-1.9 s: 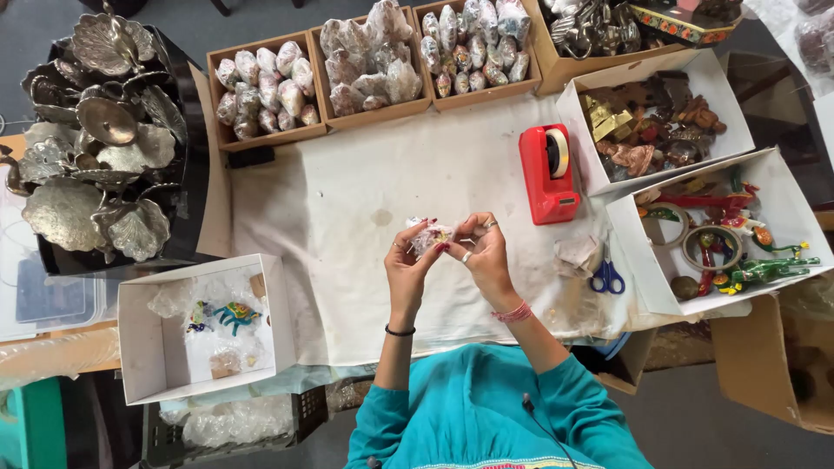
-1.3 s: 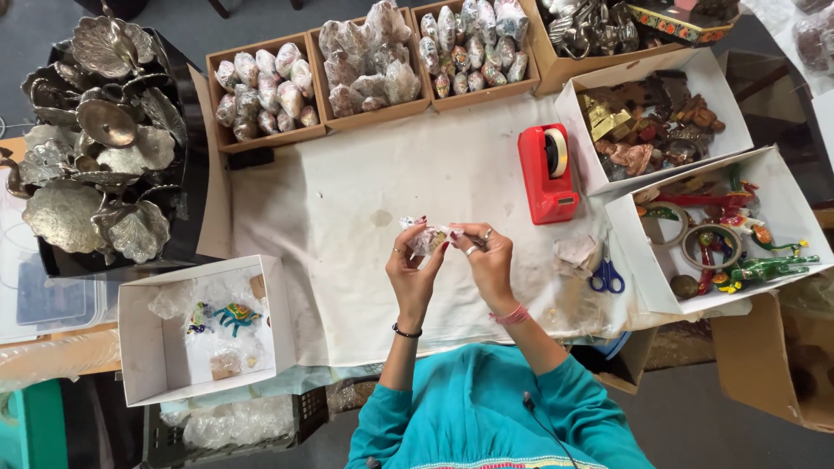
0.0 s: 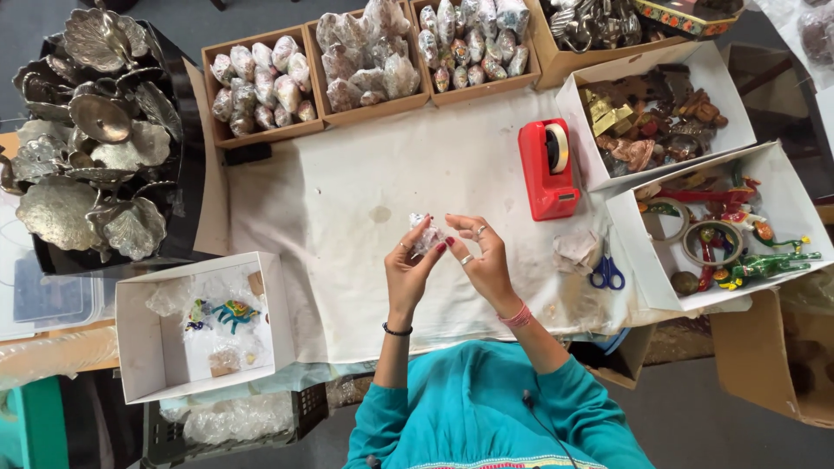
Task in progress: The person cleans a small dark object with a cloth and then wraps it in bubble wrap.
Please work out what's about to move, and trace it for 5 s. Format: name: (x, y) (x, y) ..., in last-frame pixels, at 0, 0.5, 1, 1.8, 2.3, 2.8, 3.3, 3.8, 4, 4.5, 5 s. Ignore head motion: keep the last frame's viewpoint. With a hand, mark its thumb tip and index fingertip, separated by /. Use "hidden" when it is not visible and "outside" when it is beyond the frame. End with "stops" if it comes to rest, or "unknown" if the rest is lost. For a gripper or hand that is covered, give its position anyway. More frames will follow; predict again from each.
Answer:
small bubble-wrapped painted figurine: (425, 234) (429, 240) (432, 242) (429, 246) (427, 244) (441, 252) (447, 267) (453, 270) stops
left hand: (441, 247)/(428, 218) (428, 245)/(424, 218) (447, 256)/(438, 224) (432, 253)/(428, 226) (430, 250)/(427, 223) (442, 259)/(444, 231) (445, 266)/(456, 247) (453, 265)/(463, 255) (455, 266)/(465, 256) (463, 286)/(468, 255) (463, 292)/(468, 255)
right hand: (451, 239)/(449, 218) (445, 252)/(442, 238) (455, 249)/(458, 244) (560, 185)/(556, 185) (561, 208)/(557, 211) (507, 237)/(500, 230) (464, 279)/(453, 268) (464, 279)/(448, 256) (463, 277)/(450, 254) (475, 279)/(465, 261) (470, 278)/(472, 254)

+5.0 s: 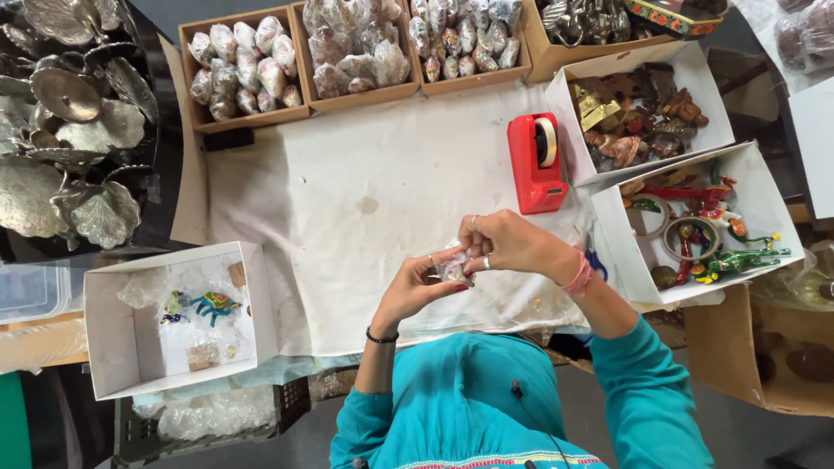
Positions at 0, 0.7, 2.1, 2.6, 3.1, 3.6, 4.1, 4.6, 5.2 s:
small bubble-wrapped painted figurine: (452, 266) (430, 245) (432, 241) (437, 241) (439, 241) (431, 237) (435, 232) (430, 235) (437, 238)
left hand: (459, 285)/(463, 248) (444, 264)/(430, 220) (431, 249)/(435, 229) (415, 249)/(435, 225) (434, 249)/(436, 225) (434, 246)/(428, 221) (433, 244)/(424, 211) (434, 244)/(426, 219) (435, 250)/(433, 222)
right hand: (467, 272)/(469, 247) (454, 252)/(452, 243) (446, 251)/(443, 239) (446, 246)/(453, 236) (452, 247)/(455, 239) (447, 245)/(445, 237) (449, 245)/(449, 240) (448, 250)/(443, 240) (444, 248)/(455, 223)

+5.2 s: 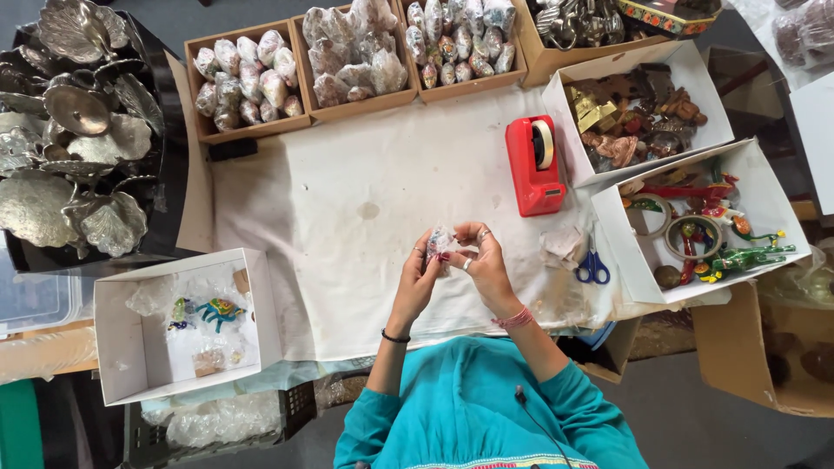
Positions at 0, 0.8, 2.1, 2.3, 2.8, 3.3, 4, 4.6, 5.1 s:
small bubble-wrapped painted figurine: (439, 245) (431, 246) (440, 263) (439, 260) (436, 256) (427, 255) (419, 255) stops
left hand: (438, 257)/(435, 229) (430, 253)/(433, 225) (436, 262)/(447, 242) (437, 261)/(446, 245) (437, 258)/(445, 237) (428, 256)/(432, 230) (415, 251)/(424, 231) (418, 250)/(415, 227) (416, 256)/(414, 233)
right hand: (446, 255)/(457, 230) (448, 262)/(437, 251) (449, 247)/(448, 241) (450, 246)/(448, 233) (452, 250)/(451, 243) (442, 266)/(435, 254) (427, 281)/(424, 263) (573, 182)/(588, 175) (558, 171)/(555, 173)

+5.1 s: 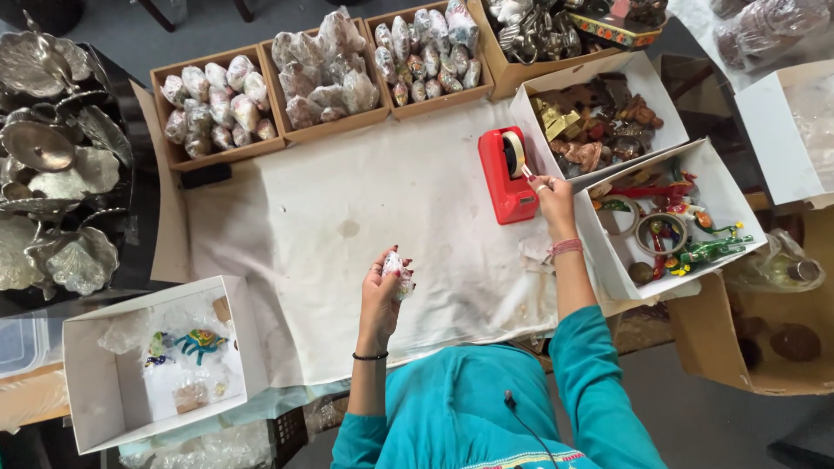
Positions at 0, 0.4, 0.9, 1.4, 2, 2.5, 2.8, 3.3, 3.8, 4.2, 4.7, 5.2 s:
small bubble-wrapped painted figurine: (397, 274) (401, 273) (409, 273) (406, 270) (409, 271) (413, 273) (415, 273) (414, 272) (409, 272) (412, 276) (407, 276) (412, 254)
left hand: (397, 272)/(394, 248) (399, 270)/(397, 248) (408, 272)/(406, 246) (413, 278)/(401, 247) (414, 283)/(405, 249) (418, 281)/(408, 247) (421, 281)/(410, 247) (420, 282)/(411, 248) (409, 273)/(406, 250) (409, 271)/(409, 249) (402, 269)/(398, 245) (371, 269)/(381, 235)
right hand: (533, 179)/(530, 182) (531, 209)/(530, 211) (499, 228)/(496, 226) (425, 275)/(417, 272) (423, 276)/(429, 268) (440, 271)/(447, 262) (428, 276)/(434, 267) (429, 274)/(434, 268) (421, 277)/(431, 274) (424, 281)/(431, 284) (436, 280)/(439, 267) (422, 273)/(418, 251)

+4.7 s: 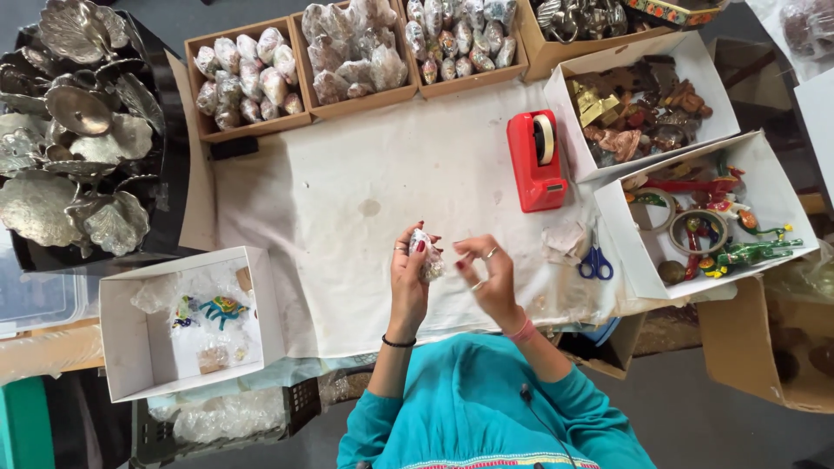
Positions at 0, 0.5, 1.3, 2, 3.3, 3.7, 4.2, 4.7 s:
small bubble-wrapped painted figurine: (426, 255) (431, 234) (425, 199) (427, 140) (461, 3) outside outside outside
left hand: (421, 247)/(418, 223) (391, 245)/(402, 212) (431, 221)/(426, 201) (404, 196)/(380, 172) (413, 234)/(390, 211) stops
right hand: (455, 260)/(459, 248) (441, 253)/(438, 231) (443, 215)/(437, 194) (440, 167)/(436, 148) (469, 27)/(479, 5) (472, 19)/(477, 3) (476, 19)/outside (477, 215)/(478, 209)

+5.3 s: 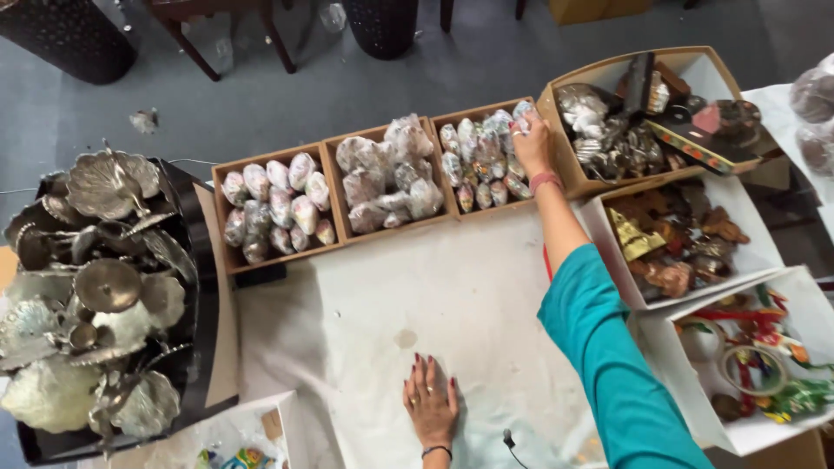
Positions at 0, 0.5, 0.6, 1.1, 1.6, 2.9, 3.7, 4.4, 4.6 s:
right hand: (515, 125)/(526, 117) (514, 124)/(514, 115) (514, 119)/(516, 111) (506, 118)/(509, 108) (505, 118)/(508, 109) (504, 124)/(507, 105) (520, 125)/(522, 123) (521, 147)/(536, 130) (513, 246)/(524, 230)

